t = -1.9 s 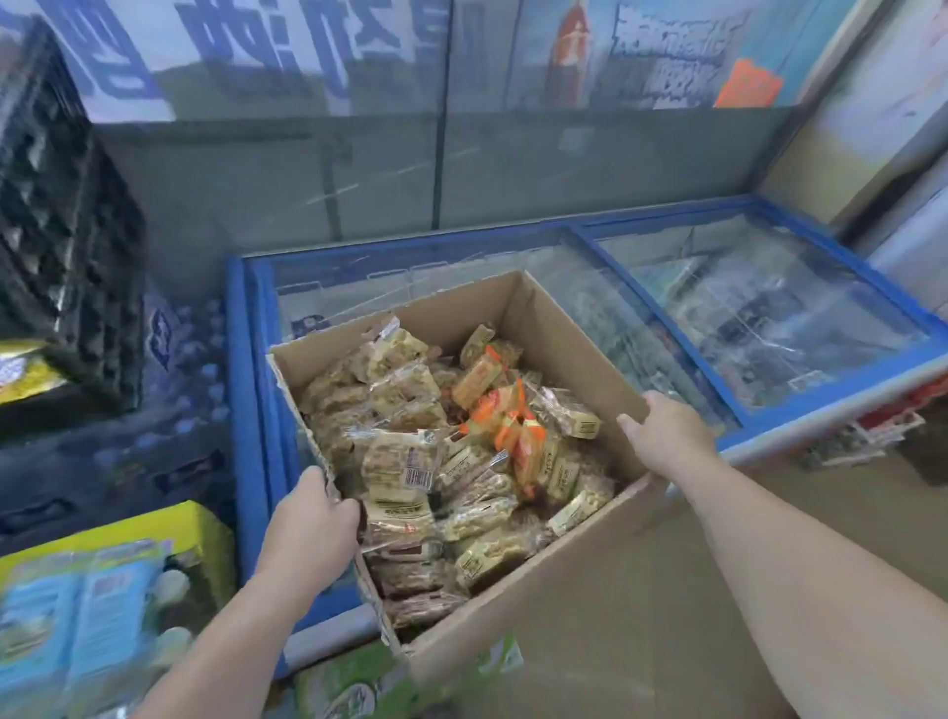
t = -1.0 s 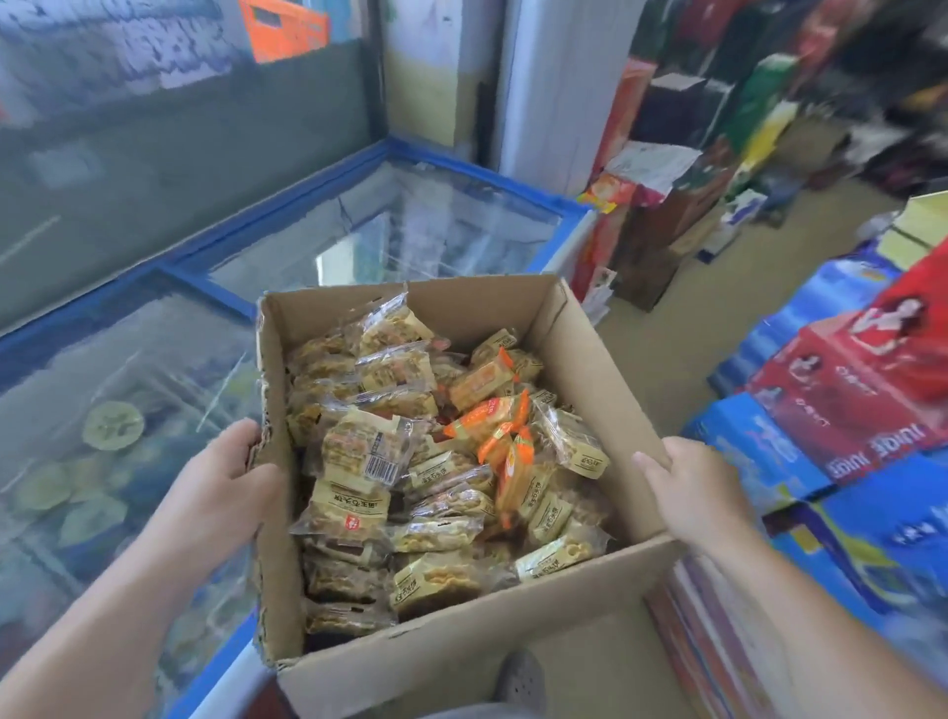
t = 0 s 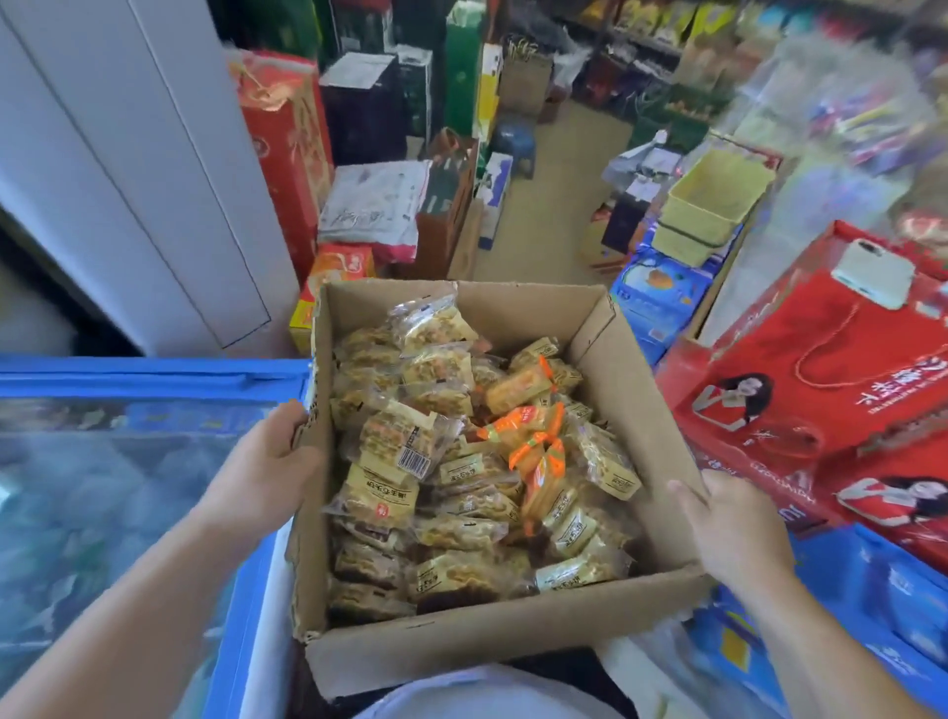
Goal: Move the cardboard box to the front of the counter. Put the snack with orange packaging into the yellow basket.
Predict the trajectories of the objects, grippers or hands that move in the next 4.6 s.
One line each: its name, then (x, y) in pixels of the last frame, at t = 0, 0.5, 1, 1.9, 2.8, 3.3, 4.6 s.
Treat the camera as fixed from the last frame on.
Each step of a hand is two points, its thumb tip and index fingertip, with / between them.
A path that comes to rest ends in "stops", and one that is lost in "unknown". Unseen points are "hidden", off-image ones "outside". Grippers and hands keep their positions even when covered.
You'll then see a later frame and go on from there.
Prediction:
open cardboard box of snacks: (481, 471) (513, 264) (543, 172) (622, 90) (703, 128) (717, 136) (728, 135)
bunch of orange snack packets: (533, 448) (533, 448) (533, 448) (533, 448) (533, 448) (533, 448) (741, 94)
left hand: (307, 461)/(311, 453) (424, 208)/(427, 204) (474, 117)/(482, 110) (586, 38)/(599, 24) (702, 78)/(708, 69) (736, 84)/(740, 85) (728, 94)/(746, 94)
right hand: (678, 485)/(718, 521) (640, 258)/(660, 269) (638, 172)/(649, 180) (691, 100)/(698, 96) (712, 129)/(701, 128) (716, 127)/(721, 130) (728, 115)/(753, 115)

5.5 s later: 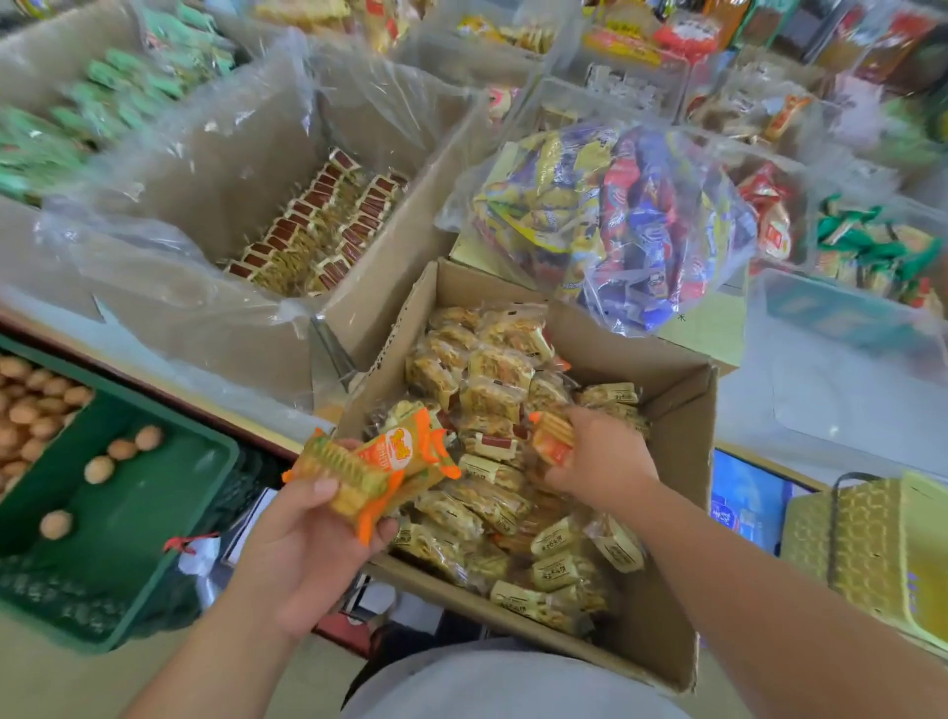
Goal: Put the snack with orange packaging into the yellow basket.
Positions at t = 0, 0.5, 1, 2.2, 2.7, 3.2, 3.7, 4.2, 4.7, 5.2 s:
yellow plastic basket: (907, 556) (907, 556) (907, 556) (867, 566) (897, 561) stops
bunch of orange snack packets: (378, 467) (673, 516) (944, 561) (864, 585) hidden hidden hidden hidden hidden hidden
bunch of orange snack packets: (551, 437) (848, 530) outside (909, 602) hidden hidden hidden hidden hidden hidden
right hand: (548, 472)/(560, 431) (812, 560)/(849, 517) outside outside (866, 558)/(871, 512) (582, 513)/(572, 477) (606, 542)/(615, 545) (529, 536)/(527, 505) (518, 552)/(507, 490) (530, 570)/(523, 505)

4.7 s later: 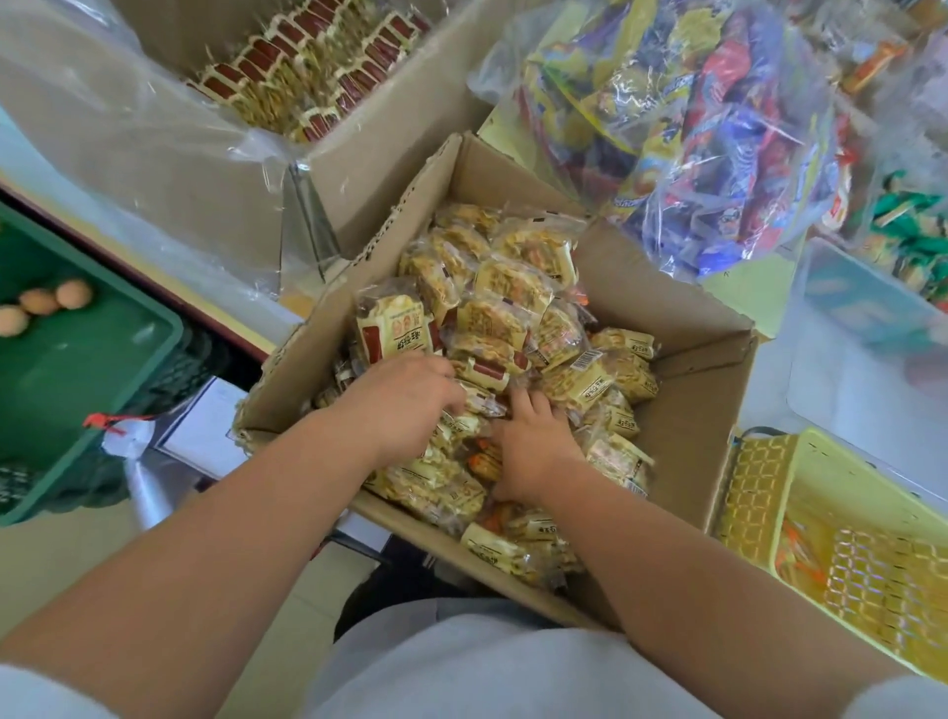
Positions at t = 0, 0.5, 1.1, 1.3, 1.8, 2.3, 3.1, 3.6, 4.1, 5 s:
bunch of orange snack packets: (483, 463) (487, 469) (642, 411) (706, 447) (737, 481) (727, 477) (710, 472) (730, 475) (738, 475) (921, 580)
bunch of orange snack packets: hidden hidden hidden hidden hidden hidden hidden hidden (571, 344) (780, 502)
left hand: (418, 414)/(465, 404) (418, 412)/(466, 407) (498, 431)/(500, 411) (502, 507)/(484, 492) (506, 531)/(521, 484) (502, 523)/(506, 514) unknown
right hand: (491, 491)/(490, 425) (503, 512)/(504, 444) (625, 461)/(642, 401) (687, 488)/(706, 442) (718, 502)/(756, 468) (716, 503)/(731, 466) (700, 498)/(705, 457) (732, 495)/(716, 448) (739, 498)/(728, 454) (912, 599)/(904, 595)

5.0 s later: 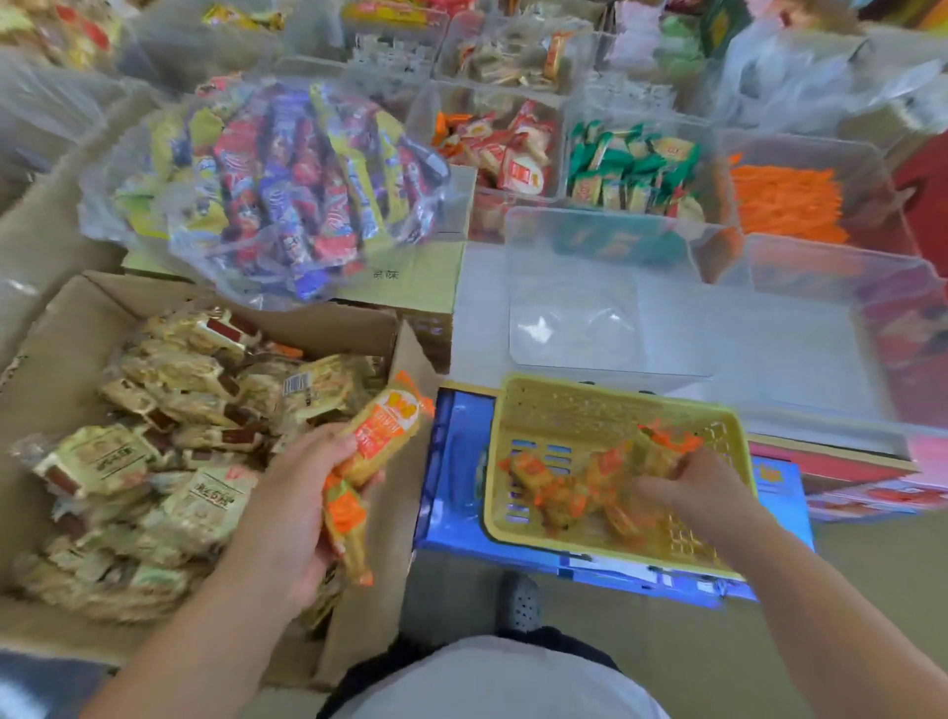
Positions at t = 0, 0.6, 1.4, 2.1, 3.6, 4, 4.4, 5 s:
bunch of orange snack packets: (649, 471) (614, 488) (653, 479) hidden hidden hidden hidden hidden
bunch of orange snack packets: (367, 467) (529, 458) (600, 467) hidden hidden hidden hidden hidden
left hand: (351, 440)/(370, 431) (523, 436)/(534, 439) (608, 467)/(595, 425) (138, 557)/(103, 527) (274, 466)/(310, 415) (208, 516)/(246, 459) (103, 613)/(133, 555) (85, 525)/(108, 457)
right hand: (632, 495)/(646, 493) (619, 521)/(604, 448) (672, 497)/(669, 469) (348, 521)/(355, 484) (218, 566)/(273, 521) (258, 473)/(283, 458) (287, 445)/(304, 441) (269, 493)/(274, 450)

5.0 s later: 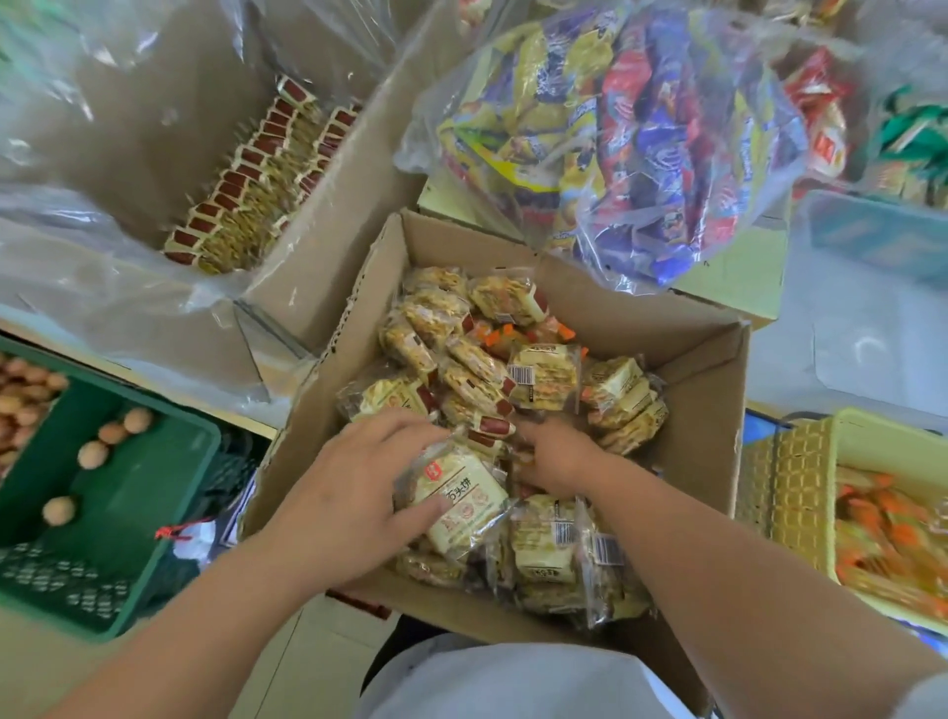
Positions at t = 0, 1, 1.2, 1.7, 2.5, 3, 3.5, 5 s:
bunch of orange snack packets: hidden (665, 402) (693, 388) (697, 383) (697, 382) (692, 381) stops
bunch of orange snack packets: hidden (646, 326) (646, 326) (646, 326) (646, 326) (646, 326) (681, 335) (689, 342)
left hand: (450, 501)/(452, 429) (563, 405)/(540, 355) (572, 429)/(553, 394) (548, 380)/(528, 335) (550, 378)/(511, 330) (549, 397)/(522, 321) (545, 399)/(540, 332) (570, 386)/(546, 335)
right hand: (516, 469)/(508, 421) (687, 364)/(694, 366) (713, 348)/(724, 350) (719, 344)/(731, 342) (717, 342)/(724, 344) (711, 341)/(718, 341) stops

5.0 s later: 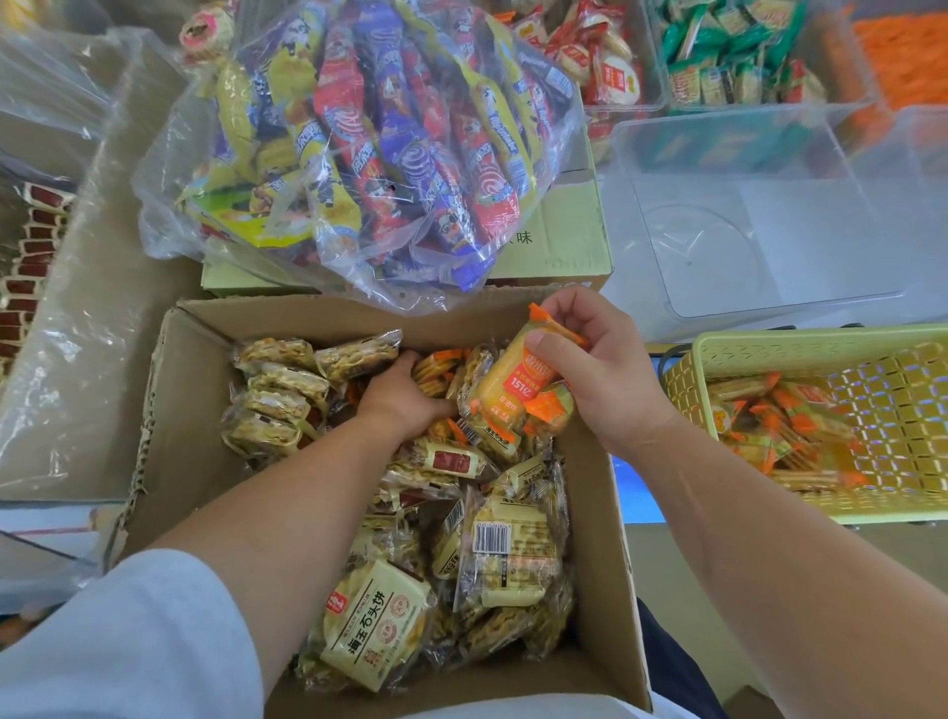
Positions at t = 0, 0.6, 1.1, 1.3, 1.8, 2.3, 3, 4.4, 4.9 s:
bunch of orange snack packets: (524, 379) (523, 378) (524, 378) (522, 379) (525, 381) (804, 399) (823, 440) hidden hidden
bunch of orange snack packets: (438, 393) (438, 396) (433, 391) (428, 400) (446, 634) hidden hidden hidden hidden
left hand: (458, 401)/(423, 355) (469, 390)/(441, 360) (459, 387)/(452, 400) (460, 387)/(456, 398) (468, 383)/(417, 337) (611, 471)/(513, 409) (846, 419)/(784, 355) (588, 500)/(546, 461) (270, 632)/(207, 572)
right hand: (527, 337)/(535, 331) (531, 335)/(540, 332) (528, 335)/(540, 332) (529, 334)/(540, 333) (527, 336)/(533, 332) (821, 337)/(809, 339) (836, 446)/(804, 411) (705, 511)/(684, 472) (415, 585)/(415, 513)

